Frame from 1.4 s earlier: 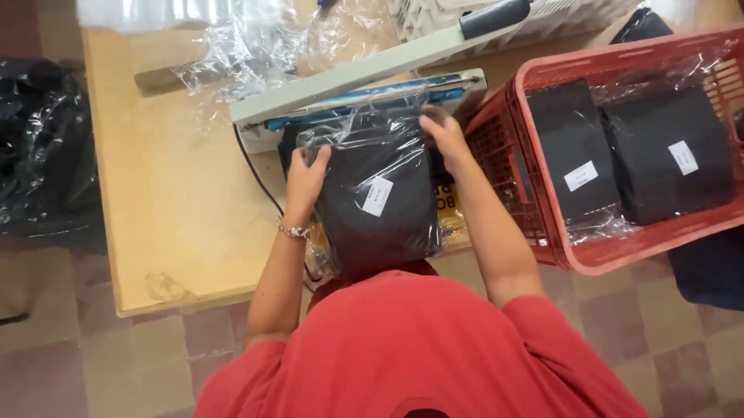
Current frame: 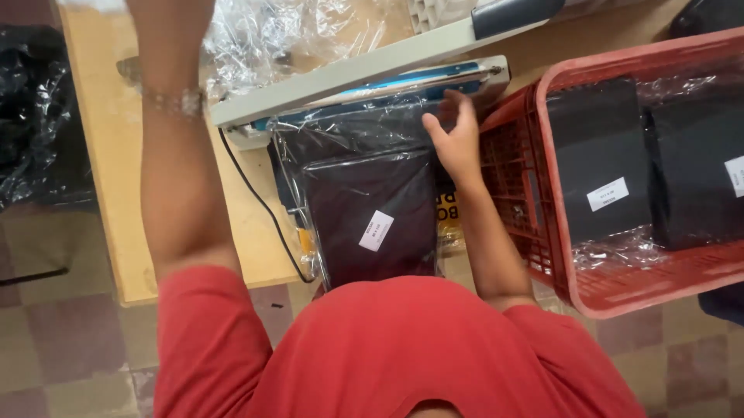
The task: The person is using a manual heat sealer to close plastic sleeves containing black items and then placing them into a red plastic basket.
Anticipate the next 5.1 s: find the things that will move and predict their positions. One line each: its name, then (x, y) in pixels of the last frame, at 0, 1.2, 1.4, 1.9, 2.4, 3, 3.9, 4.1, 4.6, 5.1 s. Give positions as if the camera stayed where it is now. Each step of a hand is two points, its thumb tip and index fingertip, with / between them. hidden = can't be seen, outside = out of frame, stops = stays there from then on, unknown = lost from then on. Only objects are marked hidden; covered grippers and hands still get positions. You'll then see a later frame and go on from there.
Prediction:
black pack in clear sleeve with white label: (370, 215) (369, 209) (369, 209) (373, 212) (375, 210) (384, 198) (372, 184) stops
left hand: (250, 19)/(249, 25) (273, 122)/(270, 134) (271, 117)/(262, 123) (279, 155)/(284, 153) (279, 152)/(283, 151) (290, 145)/(297, 117) (259, 122)/(254, 129) (264, 134)/(263, 133) (272, 128)/(257, 127) (266, 122)/(255, 129)
right hand: (427, 115)/(448, 91) (424, 99)/(417, 96) (435, 87)/(427, 83) (431, 112)/(433, 111) (445, 104)/(449, 106) (453, 89)/(460, 92) (442, 64)/(435, 80) (432, 79)/(448, 80) (434, 79)/(444, 72) (437, 72)/(445, 73)

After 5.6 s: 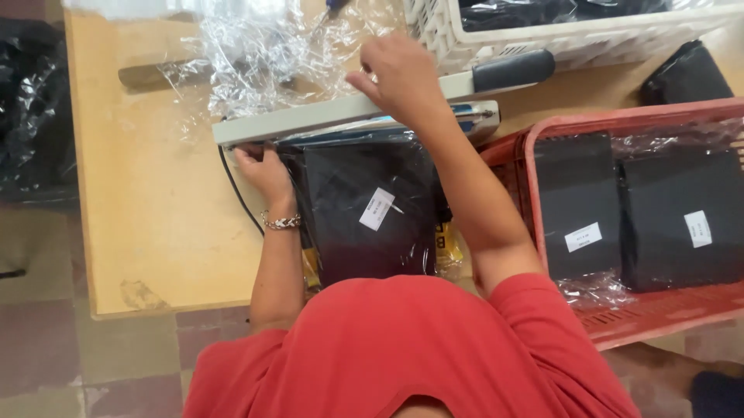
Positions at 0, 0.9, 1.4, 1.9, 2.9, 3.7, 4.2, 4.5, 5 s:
grey heat sealer lever with black handle: (384, 102) (385, 102) (365, 122) stops
left hand: (266, 142)/(260, 152) (307, 97)/(297, 99) (289, 150)/(280, 163) (323, 186)/(300, 194) (337, 178)/(299, 179) (342, 180)/(306, 173) (340, 180)/(306, 174) (332, 183)/(307, 175) (323, 187)/(298, 181)
right hand: (348, 76)/(373, 70) (353, 80)/(376, 89) (357, 95)/(379, 108) (349, 109)/(381, 106) stops

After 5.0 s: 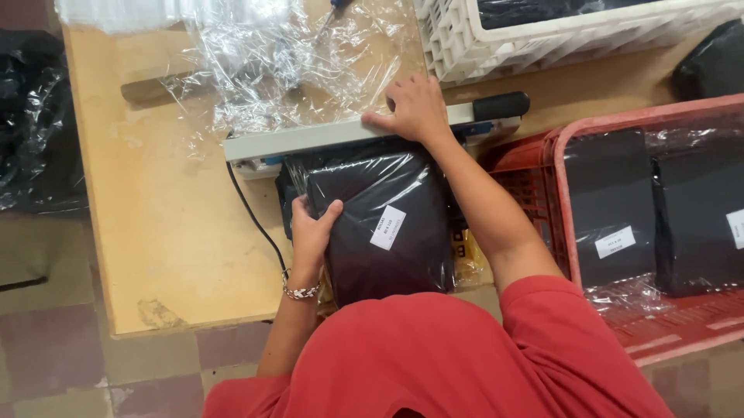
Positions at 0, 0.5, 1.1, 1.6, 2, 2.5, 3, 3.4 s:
black pack in clear sleeve with white label: (380, 224) (388, 221) (380, 253) outside outside outside stops
black pack in clear sleeve with white label: (610, 209) (610, 209) (610, 209) (610, 209) (610, 209) (610, 209) (601, 208) (613, 224)
grey heat sealer lever with black handle: (378, 128) (378, 123) (387, 118) (397, 105) stops
left hand: (338, 201)/(311, 193) (361, 196)/(340, 182) (365, 275)/(340, 244) (160, 84)/outside outside (445, 32)/outside (352, 280)/(358, 260) (372, 295)/(375, 281)
right hand: (361, 114)/(396, 111) (360, 110)/(396, 109) (361, 100)/(395, 98) (503, 182)/(479, 52) outside outside (611, 179)/(635, 178) (630, 186)/(629, 183)

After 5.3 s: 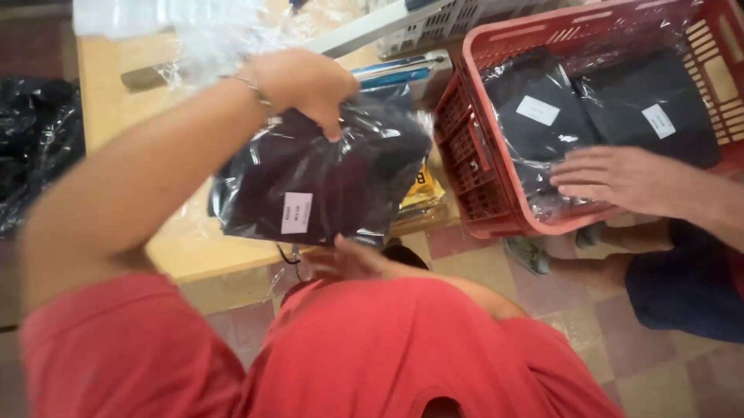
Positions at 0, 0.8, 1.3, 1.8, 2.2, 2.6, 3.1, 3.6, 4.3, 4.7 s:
black pack in clear sleeve with white label: (320, 174) (340, 165) (318, 131) (340, 167) (329, 158) (315, 157) (337, 170) (339, 166) (342, 174) (342, 167)
left hand: (336, 139)/(337, 101) (384, 140)/(390, 131) (240, 91)/(246, 84) (221, 16)/(214, 18) (259, 171)/(256, 172) (241, 156)/(253, 162) (258, 96)/(254, 93) (238, 85)/(237, 90) (278, 134)/(280, 133) (259, 121)/(261, 126)
right hand: (338, 233)/(303, 250) (378, 62)/(387, 64) (332, 127)/(340, 91) (341, 97)/(346, 100) (344, 75)/(347, 89) (398, 99)/(397, 109) (407, 43)/(402, 39) (404, 95)/(404, 85) (409, 107)/(408, 107) (407, 93)/(406, 89)

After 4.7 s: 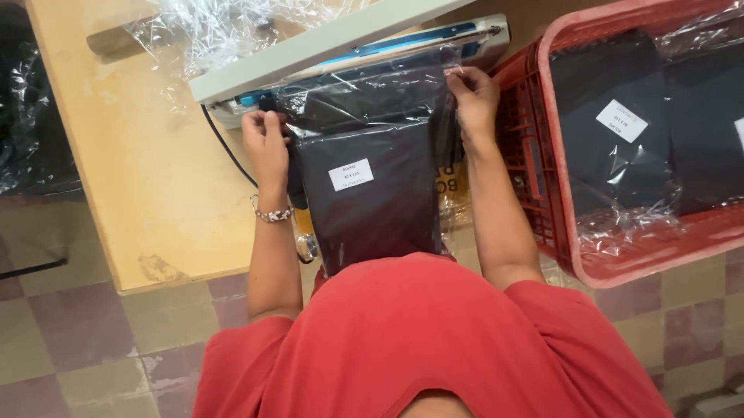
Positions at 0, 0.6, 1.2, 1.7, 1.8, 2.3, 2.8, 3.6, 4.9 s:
black pack in clear sleeve with white label: (370, 186) (371, 169) (374, 159) (369, 158) (366, 156) stops
grey heat sealer lever with black handle: (363, 26) (363, 26) (363, 26) (363, 26) (363, 26) (363, 26) (363, 26) (351, 56) (352, 59)
left hand: (268, 114)/(270, 118) (284, 113)/(278, 119) (278, 98)/(280, 93) (264, 101)/(258, 115) (260, 97)/(255, 108) (255, 97)/(253, 109) (254, 101)/(250, 107) (258, 105)/(246, 107) (320, 127)/(302, 126)
right hand: (449, 75)/(448, 71) (445, 56)/(457, 59) (444, 34)/(436, 28) (450, 34)/(454, 28) (442, 31)/(457, 31) (447, 22)/(452, 29) (384, 48)/(405, 63) (340, 22)/(370, 34) (345, 41)/(378, 34)

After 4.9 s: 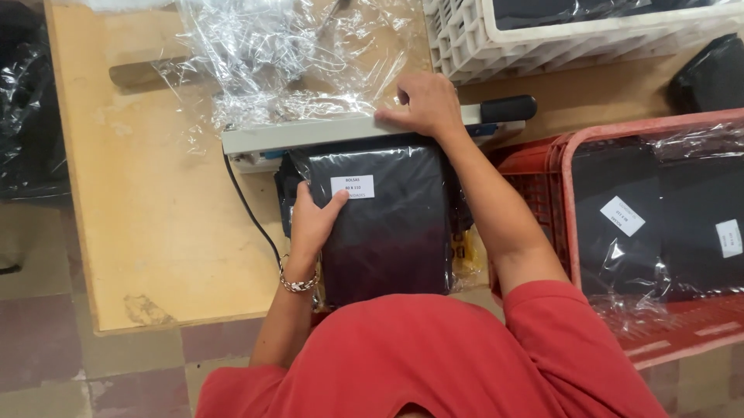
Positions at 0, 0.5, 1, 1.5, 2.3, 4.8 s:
grey heat sealer lever with black handle: (380, 125) (380, 125) (380, 125) (379, 124) (377, 122) (408, 93)
left hand: (344, 191)/(324, 183) (343, 191)/(319, 179) (337, 188)/(318, 178) (336, 189)/(318, 179) (337, 184)/(323, 182) outside

